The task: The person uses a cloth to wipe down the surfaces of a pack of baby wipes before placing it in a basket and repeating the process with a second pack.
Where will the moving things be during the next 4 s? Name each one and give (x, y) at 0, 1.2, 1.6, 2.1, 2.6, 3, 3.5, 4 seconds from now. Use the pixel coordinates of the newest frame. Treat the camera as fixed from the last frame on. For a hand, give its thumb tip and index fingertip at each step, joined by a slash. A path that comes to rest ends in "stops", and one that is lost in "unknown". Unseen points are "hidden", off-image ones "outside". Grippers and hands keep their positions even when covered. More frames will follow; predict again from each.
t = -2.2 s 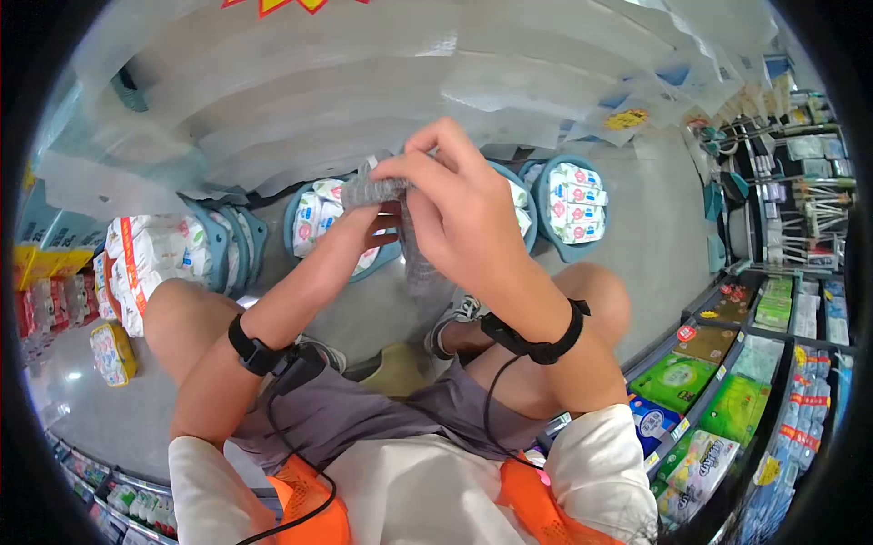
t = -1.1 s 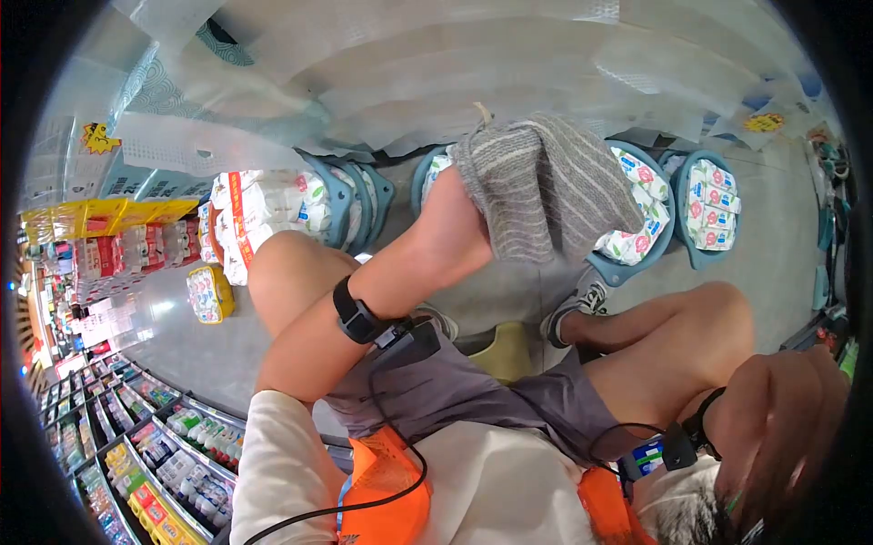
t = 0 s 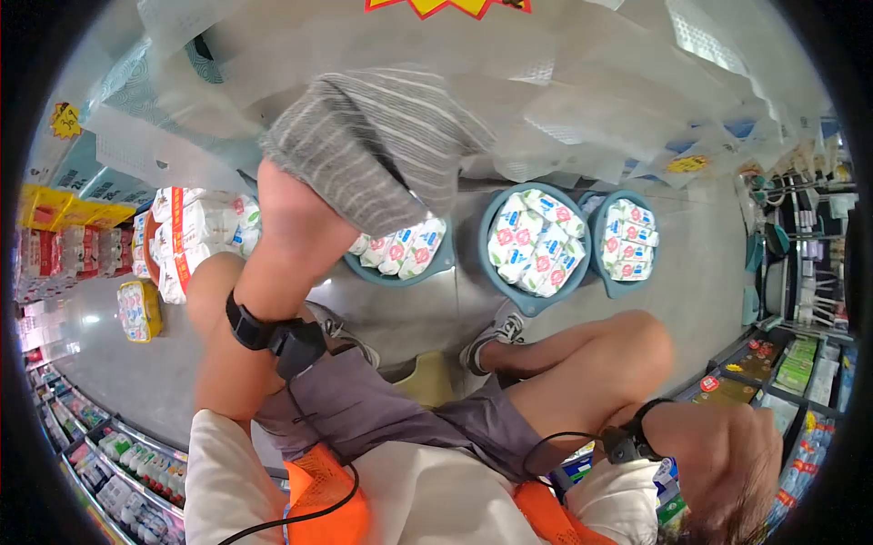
gray striped cloth: (375, 143) (308, 131) (317, 130) (325, 120) (427, 194) (436, 203) (454, 232) (439, 213)
white baby wipes pack: (510, 243) (510, 243) (510, 242) (505, 225) (397, 318) (287, 435) (436, 419) (462, 391)
left hand: (319, 128)/(371, 99) (225, 132)/(276, 85) (244, 116)/(297, 72) (273, 110)/(331, 80) (461, 227)/(476, 188) (446, 183)/(471, 190) (488, 246)/(482, 198) (442, 192)/(456, 172)
right hand: (732, 410)/(744, 425) (509, 236)/(519, 248) (519, 238)/(522, 251) (548, 218)/(542, 227) (561, 213)/(531, 208) (476, 281)/(515, 257) (495, 310)/(562, 187) (494, 302)/(557, 177)

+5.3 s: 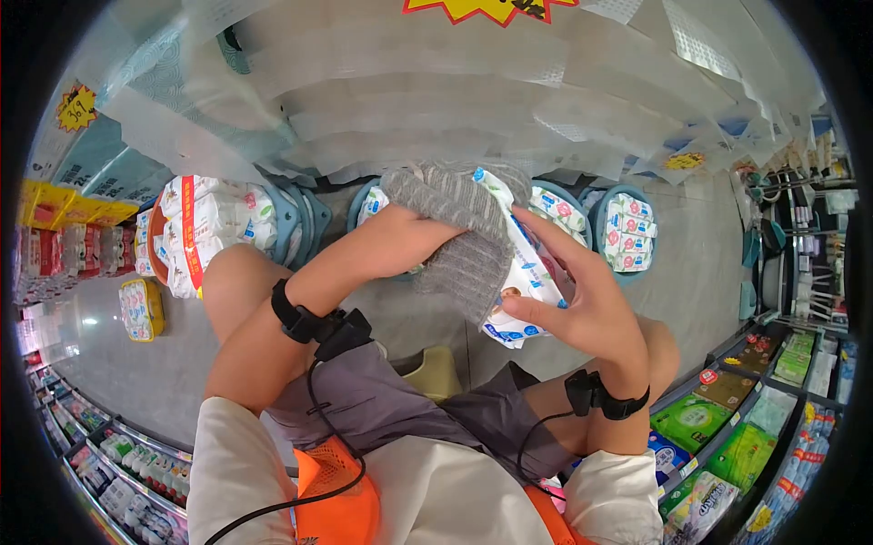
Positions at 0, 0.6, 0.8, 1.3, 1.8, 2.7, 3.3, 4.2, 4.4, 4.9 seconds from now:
gray striped cloth: (457, 225) (453, 218) (449, 205) (437, 191) (445, 180) (449, 214) (441, 218) (448, 215) (438, 195) (457, 221)
white baby wipes pack: (521, 266) (515, 282) (516, 259) (535, 227) (522, 241) (494, 281) (511, 250) (538, 221) (538, 230) (547, 217)
left hand: (465, 226)/(475, 218) (460, 194)/(467, 191) (436, 150)/(453, 165) (441, 205)/(465, 185) (453, 188)/(462, 167) (461, 183)/(462, 201) (461, 150)/(474, 186) (470, 274)/(498, 232) (455, 245)/(465, 210) (488, 285)/(503, 247)
right hand: (506, 305)/(516, 213) (500, 313)/(512, 223) (506, 298)/(528, 199) (552, 276)/(566, 184) (534, 290)/(550, 197) (500, 319)/(501, 223) (527, 288)/(540, 191) (578, 218)/(555, 194) (570, 224)/(550, 195) (591, 216)/(561, 192)

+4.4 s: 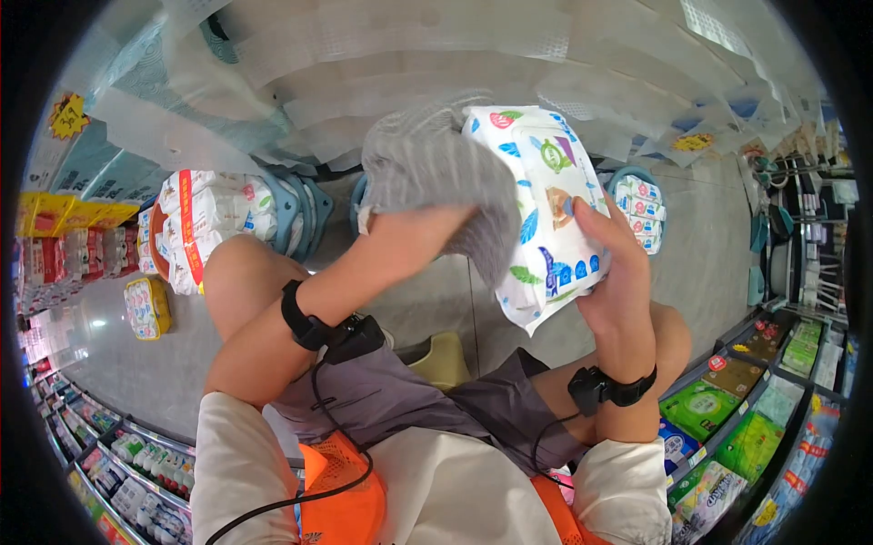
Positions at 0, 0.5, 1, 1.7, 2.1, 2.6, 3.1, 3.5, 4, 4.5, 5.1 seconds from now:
gray striped cloth: (439, 177) (460, 204) (459, 209) (461, 231) (466, 215) (467, 207) (475, 220) (470, 213) (463, 222) (467, 226) (445, 189)
white baby wipes pack: (546, 211) (555, 198) (577, 181) (591, 182) (575, 175) (590, 179) (588, 177) (588, 175) (581, 170) (577, 169) (593, 178)
left hand: (459, 229)/(468, 192) (494, 270)/(509, 230) (495, 253)/(508, 209) (496, 250)/(517, 216) (512, 258)/(518, 240) (496, 257)/(510, 235) (506, 275)/(521, 254) (509, 261)/(523, 233) (524, 266)/(530, 235) (533, 264)/(537, 223) (478, 195)/(481, 213)
right hand: (580, 204)/(558, 174) (602, 196)/(569, 171) (604, 197)/(592, 167) (619, 191)/(595, 167) (581, 202)/(591, 160) (618, 195)/(600, 166) (612, 192)/(599, 165) (608, 192)/(598, 163) (581, 206)/(598, 162) (568, 209)/(592, 166) (577, 208)/(604, 157)

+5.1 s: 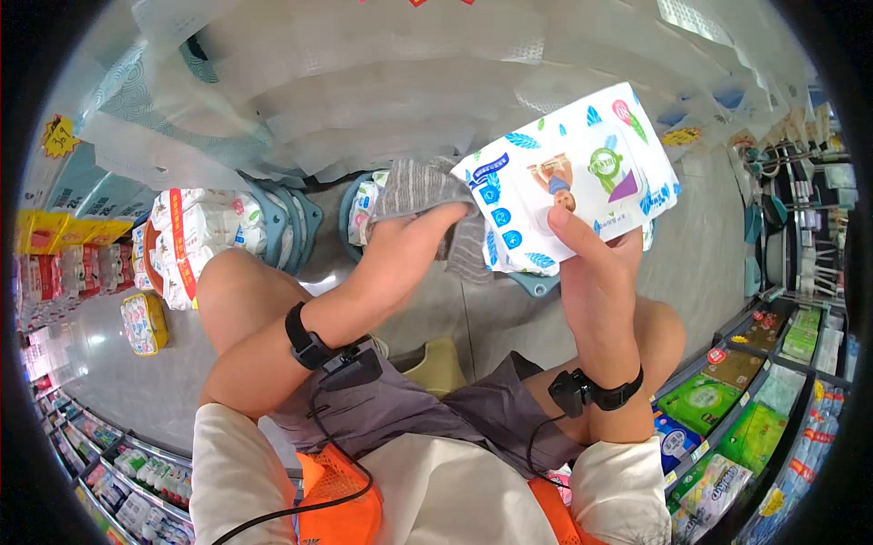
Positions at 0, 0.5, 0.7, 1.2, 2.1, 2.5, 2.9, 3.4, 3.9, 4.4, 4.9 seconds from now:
gray striped cloth: (426, 198) (424, 163) (437, 205) (436, 199) (398, 170) (438, 201) (425, 192) (451, 212) (410, 164) (481, 245) (468, 249)
white baby wipes pack: (570, 180) (578, 173) (511, 193) (503, 221) (477, 246) (504, 224) (488, 249) (489, 288) (509, 238) (572, 219) (540, 211)
left hand: (458, 202)/(463, 220) (449, 205)/(461, 183) (464, 230)/(476, 211) (463, 245)/(476, 233) (427, 195)/(430, 168) (473, 245)/(481, 208) (455, 219)/(463, 197) (470, 246)/(489, 216) (431, 217)/(440, 175) (510, 284)/(535, 202) (498, 303)/(512, 265)
right hand: (553, 211)/(582, 157) (536, 219)/(585, 163) (476, 273)/(523, 181) (465, 268)/(518, 147) (452, 273)/(514, 176) (471, 263)/(545, 164) (457, 280)/(529, 170) (451, 298)/(472, 216) (482, 250)/(498, 192) (545, 204)/(529, 199) (512, 226)/(512, 204)

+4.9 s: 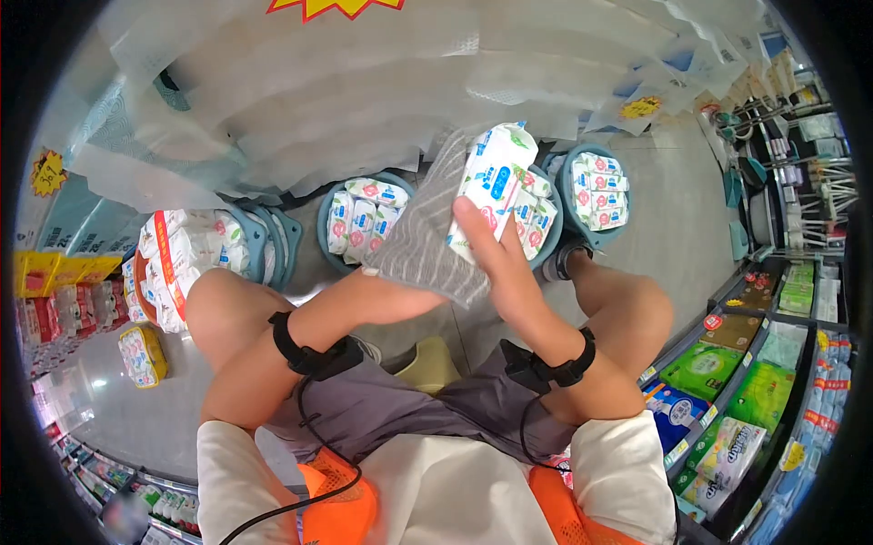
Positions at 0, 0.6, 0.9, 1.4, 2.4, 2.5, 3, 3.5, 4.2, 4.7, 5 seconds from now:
gray striped cloth: (430, 234) (386, 185) (298, 123) (294, 130) (303, 124) (307, 128) (307, 143) (320, 147) (332, 156) stops
white baby wipes pack: (491, 188) (426, 280) (410, 261) (493, 209) (495, 191) (495, 191) (495, 200) (486, 192) hidden hidden hidden
left hand: (464, 281)/(475, 245) (388, 205)/(399, 176) (269, 108)/(305, 95) (268, 118)/(306, 113) (282, 112)/(314, 113) (288, 115)/(317, 119) (304, 131)/(332, 133) (328, 157)/(353, 151) (336, 172)/(362, 166) (347, 174)/(373, 163) (341, 172)/(366, 158)
right hand: (462, 204)/(465, 186) (414, 297)/(403, 245) (407, 273)/(396, 247) (480, 193)/(484, 189) (475, 180)/(493, 184) (475, 181)/(493, 184) (479, 177)/(493, 181) (469, 182)/(496, 160) (474, 226)/(459, 192) (466, 221)/(458, 189) (473, 204)/(489, 169)

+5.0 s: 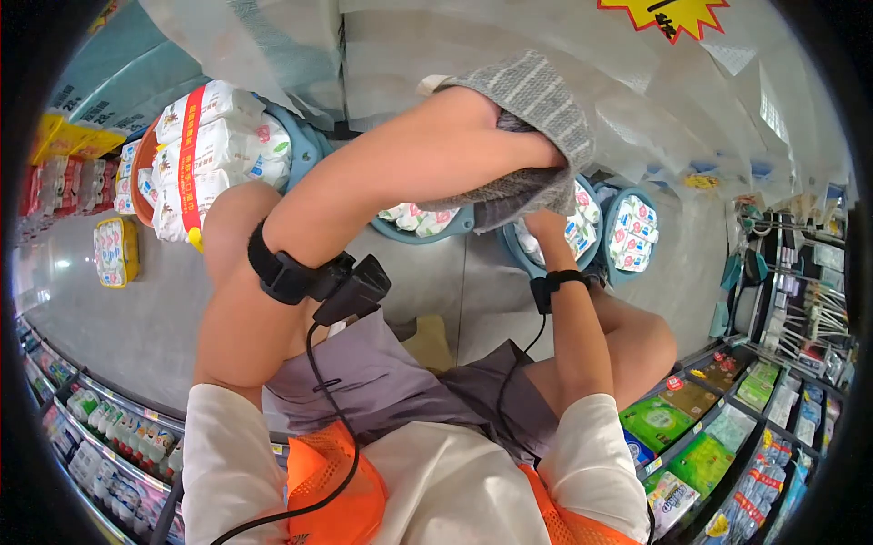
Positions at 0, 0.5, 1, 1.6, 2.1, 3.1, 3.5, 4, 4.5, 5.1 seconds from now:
gray striped cloth: (539, 129) (534, 131) (521, 138) (540, 158) (542, 147) (506, 90) (525, 83) (515, 60) (463, 38) (474, 60)
teal basin of wipes packs: (557, 229) (557, 229) (557, 229) (557, 229) (557, 229) (556, 227) (556, 229) (443, 245) (376, 220) (451, 236)
left hand: (557, 157)/(557, 148) (546, 155)/(549, 148) (543, 140)/(532, 148) (556, 164)/(547, 166) (553, 145)/(544, 163) (471, 32)/(509, 34) (500, 31)/(528, 37) (478, 6)/(527, 20) outside (476, 13)/(511, 20)
right hand: (521, 203)/(549, 176) (507, 193)/(543, 173) (495, 196)/(539, 178) (541, 205)/(578, 200) (541, 206)/(577, 202) (552, 261)/(547, 254) (552, 261)/(549, 253) (501, 267)/(504, 257) (444, 229)/(446, 218) (512, 235)/(513, 229)

